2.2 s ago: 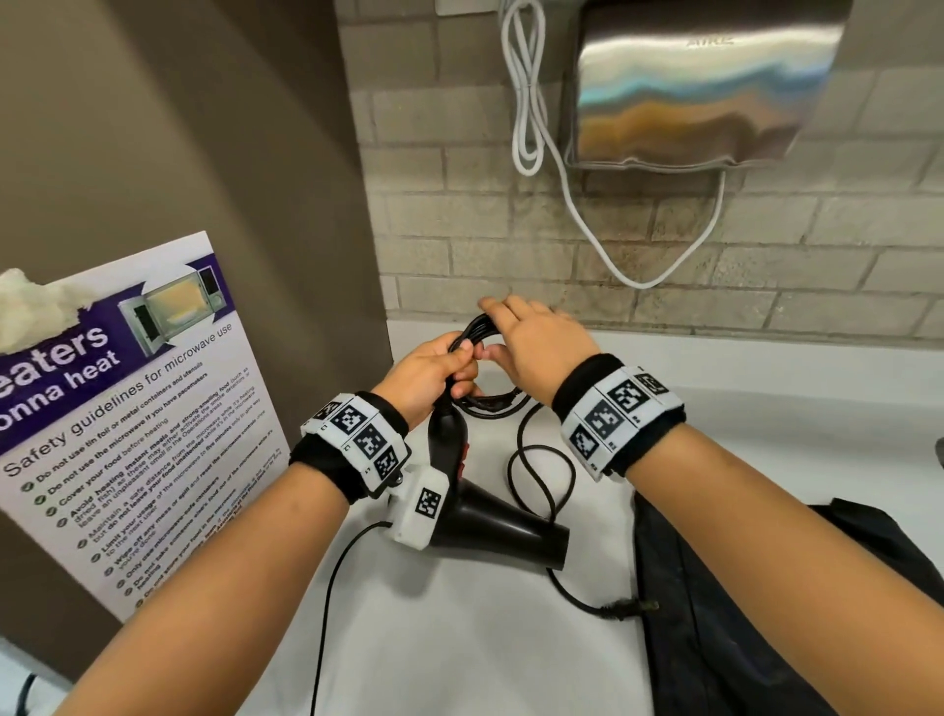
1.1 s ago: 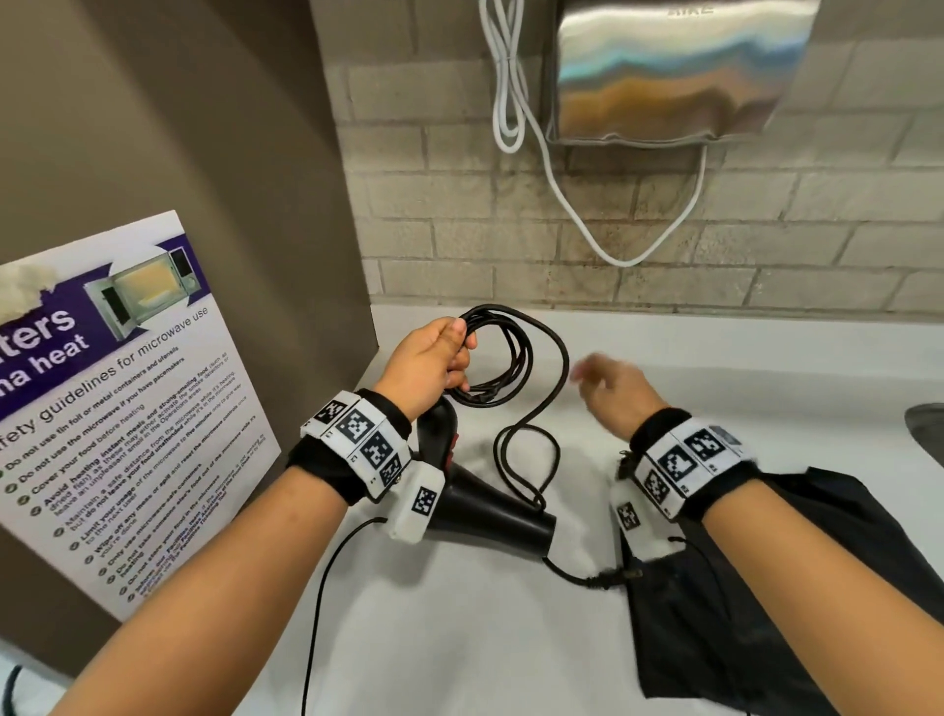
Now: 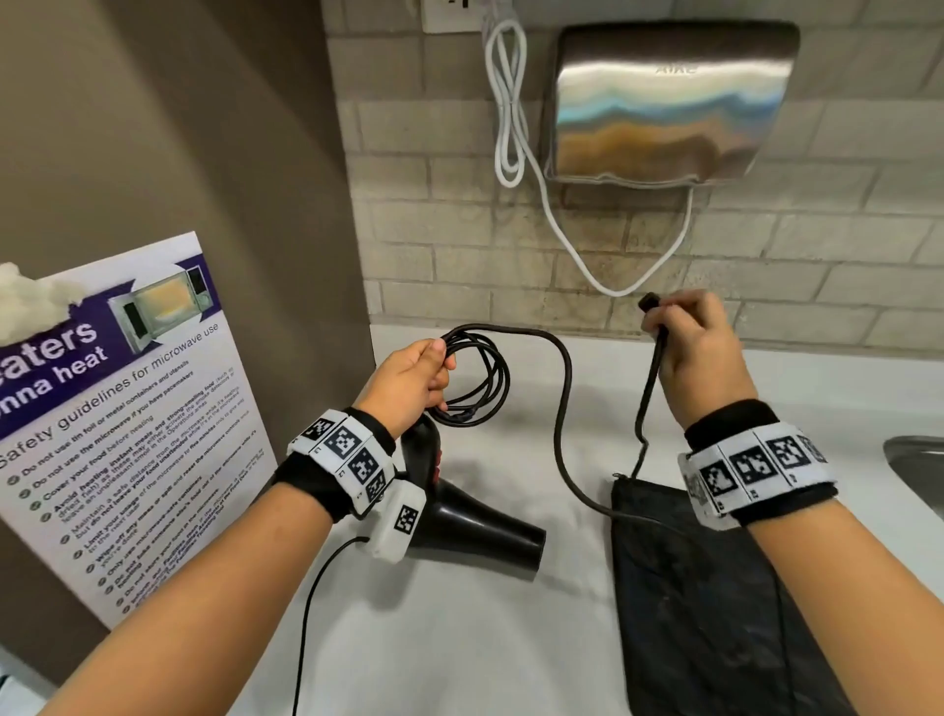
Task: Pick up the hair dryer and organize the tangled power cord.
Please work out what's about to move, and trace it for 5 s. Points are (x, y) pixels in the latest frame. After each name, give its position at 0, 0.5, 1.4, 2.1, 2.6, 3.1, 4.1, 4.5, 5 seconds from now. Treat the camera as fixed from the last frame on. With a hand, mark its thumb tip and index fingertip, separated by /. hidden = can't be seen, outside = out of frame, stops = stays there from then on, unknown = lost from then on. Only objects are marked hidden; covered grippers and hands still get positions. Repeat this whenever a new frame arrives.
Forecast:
black hair dryer: (447, 517) (445, 501) (467, 506) (460, 509) (456, 510) (454, 509) (448, 509) (451, 512) (448, 502)
black power cord: (493, 384) (473, 367) (503, 378) (508, 385) (493, 387) (491, 391) (480, 384) (488, 383) (473, 371)
left hand: (438, 339)/(453, 367) (414, 325)/(432, 349) (468, 333)/(484, 363) (460, 341)/(474, 371) (445, 336)/(461, 365) (443, 343)/(456, 371) (437, 340)/(452, 365) (438, 336)/(472, 350) (422, 330)/(450, 346)
right hand: (667, 330)/(645, 320) (556, 352)/(546, 350) (497, 356)/(521, 362) (558, 357)/(566, 371) (573, 435)/(562, 394) (533, 363)/(526, 369) (521, 389)/(476, 368) (562, 301)/(494, 350) (495, 369)/(473, 350)

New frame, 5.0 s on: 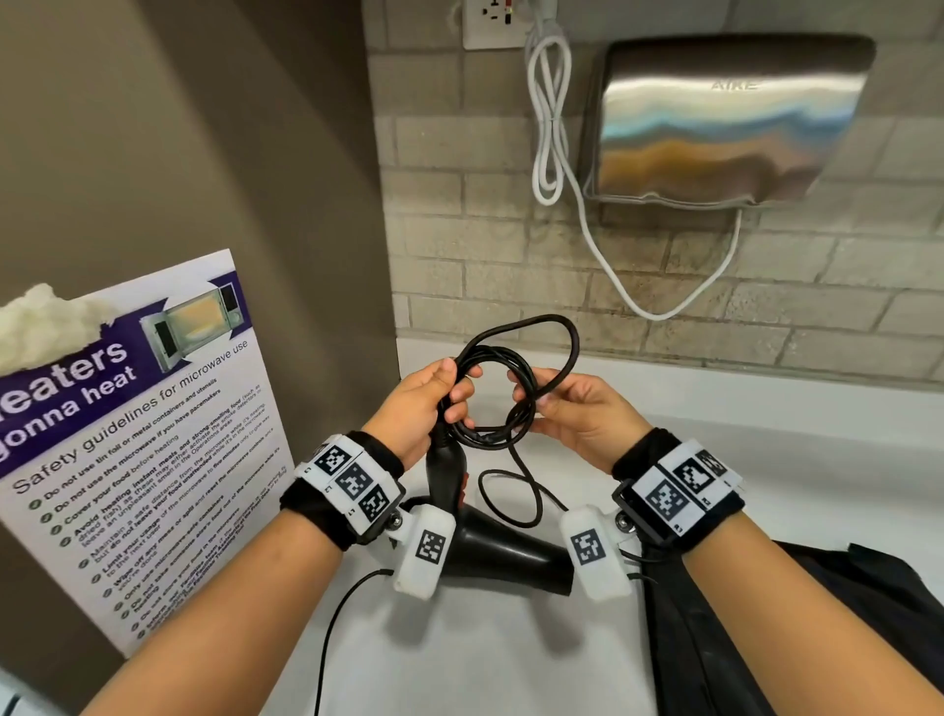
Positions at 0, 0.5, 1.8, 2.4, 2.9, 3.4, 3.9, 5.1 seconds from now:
black hair dryer: (475, 540) (474, 543) (481, 560) (483, 549) (489, 560) (488, 555) (496, 566) (479, 565)
black power cord: (506, 402) (512, 404) (514, 417) (507, 409) (513, 418) (517, 421) (519, 428) (523, 428)
left hand: (453, 354)/(482, 373) (469, 363)/(500, 355) (472, 366)/(478, 379) (465, 358)/(466, 384) (480, 359)/(513, 354) (486, 364)/(512, 358) (507, 360)/(512, 381) (482, 370)/(504, 374)
right hand: (531, 403)/(507, 380) (532, 394)/(524, 375) (564, 381)/(547, 373) (531, 365)/(499, 384) (530, 374)/(519, 385) (526, 376)/(524, 396) (520, 383)/(539, 390) (525, 371)/(517, 385)

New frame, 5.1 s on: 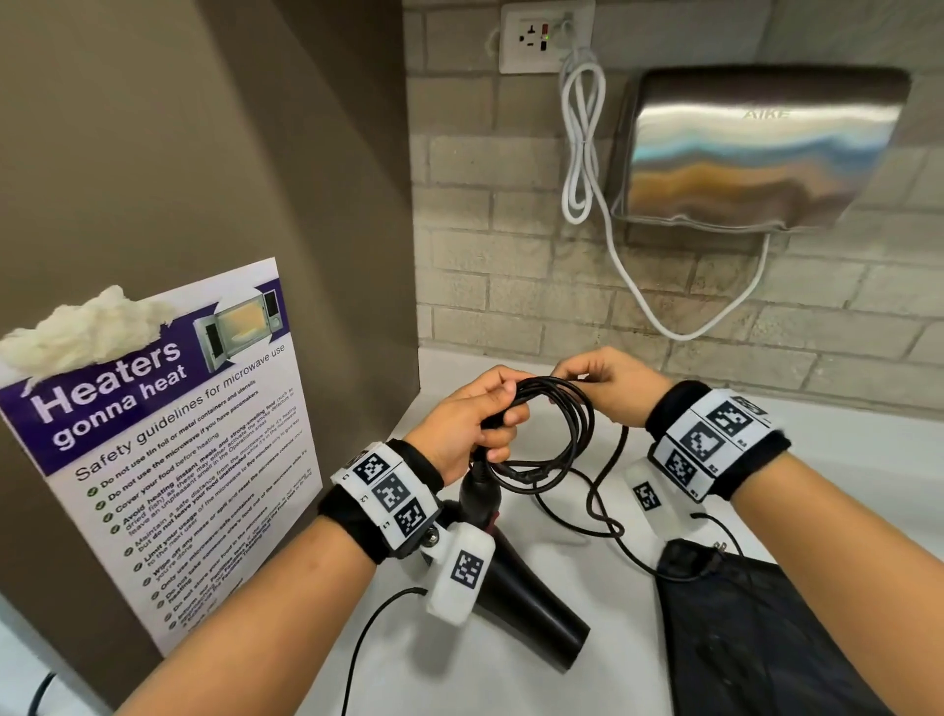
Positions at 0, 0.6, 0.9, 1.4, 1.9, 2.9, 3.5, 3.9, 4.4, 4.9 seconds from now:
black hair dryer: (503, 576) (494, 580) (511, 578) (523, 578) (519, 578) (518, 581) (517, 588) (519, 580) stops
black power cord: (549, 441) (548, 453) (535, 455) (534, 414) (537, 414) (547, 439) (542, 434) (549, 437) (551, 435) (547, 444)
left hand: (511, 383)/(534, 387) (536, 389)/(548, 399) (521, 375)/(543, 378) (509, 367)/(530, 370) (522, 365)/(529, 381) (522, 379)/(526, 387) (528, 379)/(528, 393) (523, 373)/(525, 390) (537, 377)/(538, 391) (539, 377)/(563, 388)
right hand: (552, 385)/(544, 399) (549, 358)/(576, 365) (547, 363)/(556, 388) (532, 412)/(532, 410) (535, 499)/(534, 456) (694, 580)/(723, 555) (689, 566)/(694, 565) (650, 423)/(636, 419) (565, 427)/(601, 407) (551, 418)/(545, 404)

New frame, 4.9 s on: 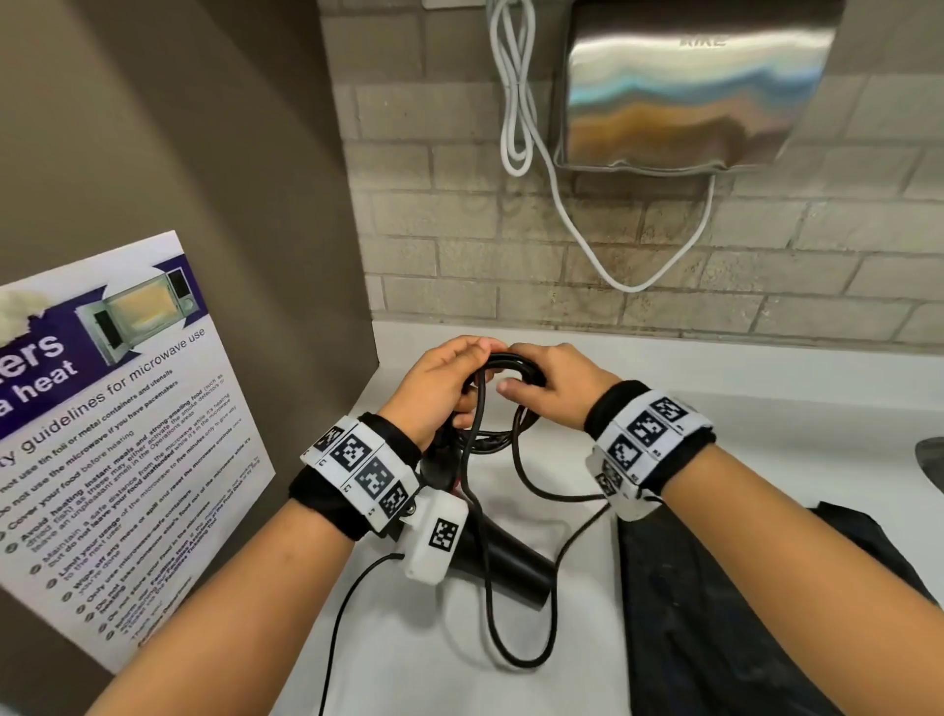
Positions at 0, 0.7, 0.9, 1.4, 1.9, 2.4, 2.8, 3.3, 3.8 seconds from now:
black hair dryer: (478, 543) (473, 544) (473, 544) (468, 548) (465, 548) (447, 552) (426, 555) stops
black power cord: (496, 409) (497, 408) (497, 408) (494, 412) (490, 408) (479, 419) (464, 417) (469, 410) (445, 410)
left hand: (481, 341)/(506, 350) (467, 335)/(491, 348) (467, 335)/(491, 349) (466, 342)/(479, 364) (460, 339)/(479, 355) (444, 353)/(468, 365) (424, 345)/(431, 369) (437, 338)/(458, 356) (422, 338)/(434, 366)
right hand: (499, 382)/(494, 368) (593, 444)/(573, 417) (518, 437)/(487, 406) (568, 363)/(550, 360) (496, 410)/(486, 348) (503, 386)/(493, 394) (539, 377)/(538, 382) (464, 438)/(443, 400) (432, 397)/(432, 391)

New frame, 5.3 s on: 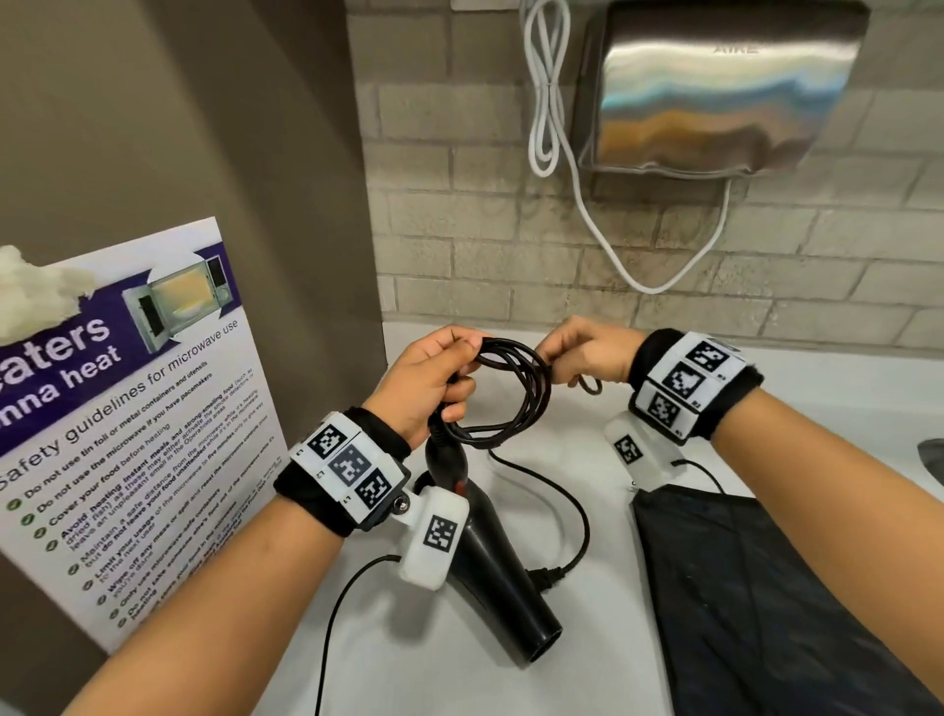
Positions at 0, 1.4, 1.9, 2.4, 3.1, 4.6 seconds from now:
black power cord: (503, 394) (504, 379) (491, 354) (505, 365) (485, 366) (488, 360)
left hand: (472, 343)/(483, 348) (488, 343)/(508, 333) (460, 325)/(466, 304) (482, 338)/(490, 314) (457, 329)/(471, 314) (471, 330)/(487, 322)
right hand: (549, 382)/(528, 385) (531, 303)/(526, 309) (576, 416)/(554, 425) (543, 550)/(538, 531) (590, 389)/(574, 401) (546, 398)/(537, 394)

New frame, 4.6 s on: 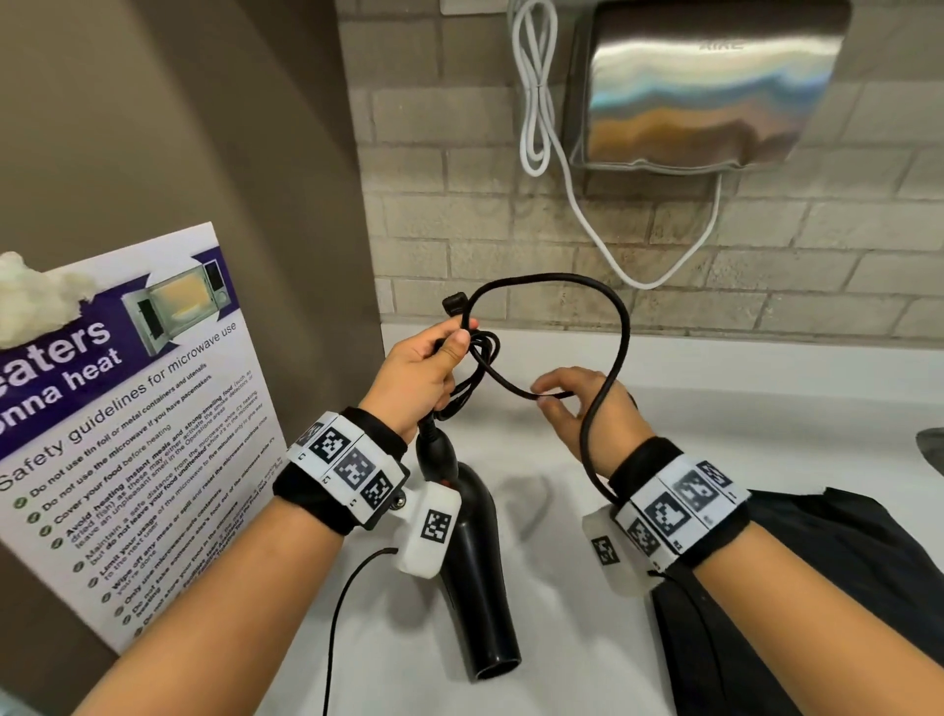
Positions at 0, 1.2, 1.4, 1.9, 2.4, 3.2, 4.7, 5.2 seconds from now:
black power cord: (482, 357) (499, 391) (492, 391) (500, 379) (494, 384) (487, 383) (496, 381) (486, 390)
left hand: (464, 328)/(481, 319) (471, 338)/(502, 336) (465, 338)/(496, 335) (460, 332)/(488, 325) (468, 332)/(491, 316) (454, 328)/(482, 321) (459, 330)/(481, 314) (440, 332)/(459, 327)
right hand: (541, 393)/(531, 390) (519, 353)/(481, 322) (500, 349)/(479, 332) (593, 369)/(565, 356) (516, 416)/(488, 379) (505, 389)/(489, 383) (472, 436)/(458, 434) (554, 420)/(541, 417)

